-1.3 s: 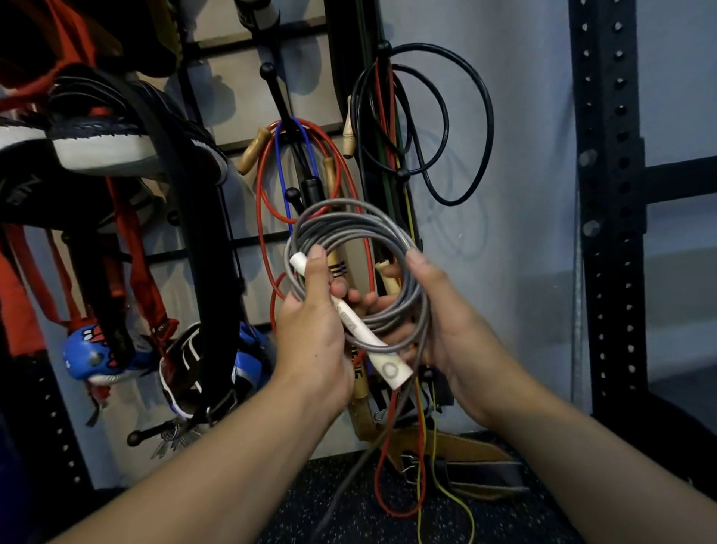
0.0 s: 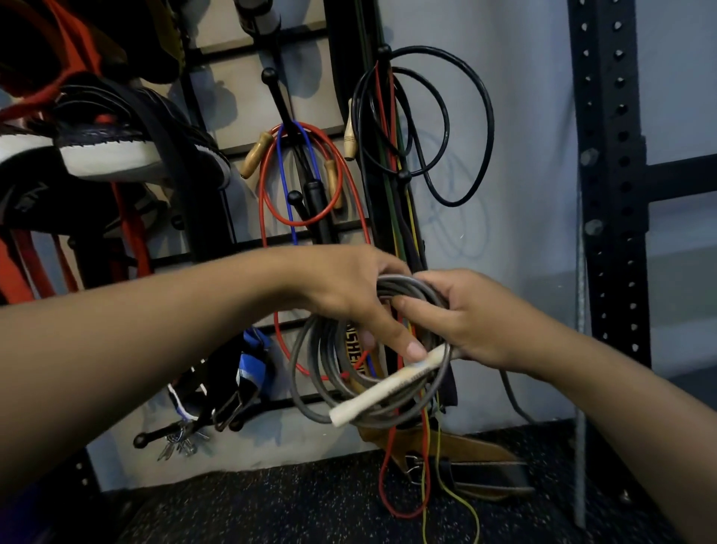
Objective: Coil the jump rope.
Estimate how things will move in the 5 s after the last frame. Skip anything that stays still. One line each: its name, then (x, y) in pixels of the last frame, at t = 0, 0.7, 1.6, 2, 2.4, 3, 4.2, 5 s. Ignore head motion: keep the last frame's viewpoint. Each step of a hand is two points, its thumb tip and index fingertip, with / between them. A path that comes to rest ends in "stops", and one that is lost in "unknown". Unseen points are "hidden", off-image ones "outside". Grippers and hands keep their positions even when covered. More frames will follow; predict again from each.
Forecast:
gray jump rope with white handles: (372, 352) (392, 389) (408, 400) (405, 403) (372, 347) (358, 315) (371, 381) (382, 337)
left hand: (420, 358)/(419, 319) (434, 335)/(410, 345) (457, 357)/(441, 343) (440, 366)/(427, 343) (389, 305)/(377, 294) (349, 273)/(336, 271) (372, 353)/(365, 341) (352, 310)/(352, 294)
right hand: (394, 303)/(402, 322) (424, 241)/(424, 278) (456, 223)/(426, 258) (449, 239)/(427, 278) (419, 233)/(399, 283) (374, 314)/(372, 310) (424, 314)/(431, 331) (408, 297)/(387, 308)

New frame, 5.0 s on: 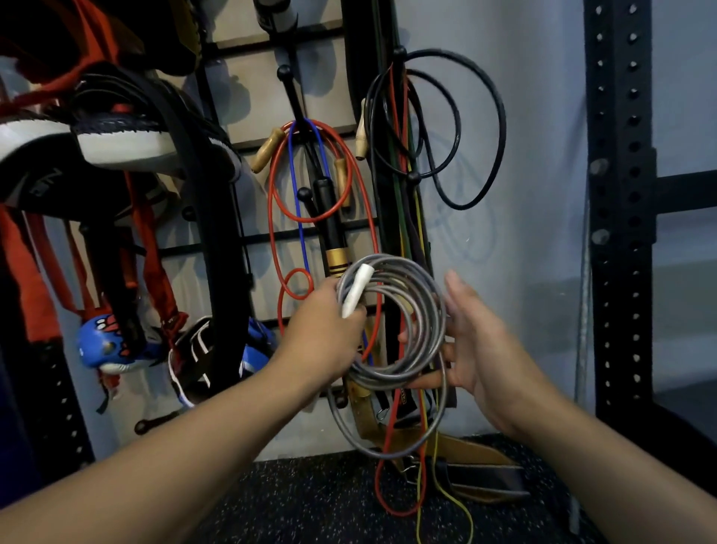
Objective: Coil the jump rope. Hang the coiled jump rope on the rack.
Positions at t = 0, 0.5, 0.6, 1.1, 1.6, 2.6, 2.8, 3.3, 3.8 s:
gray jump rope with white handles: (390, 334) (354, 358) (348, 355) (304, 227) outside outside (281, 31) (303, 117) (303, 116)
left hand: (361, 306)/(362, 291) (327, 352)/(327, 354) (320, 346)/(322, 344) (286, 226)/(285, 222) outside outside (262, 22)/(260, 21) (291, 111)/(291, 105) (294, 112)/(292, 111)
right hand: (418, 295)/(396, 305) (381, 327)/(378, 345) (373, 325)/(369, 341) (331, 200)/(328, 215) outside outside (296, 25)/(298, 30) (314, 113)/(317, 111) (297, 99)/(325, 105)

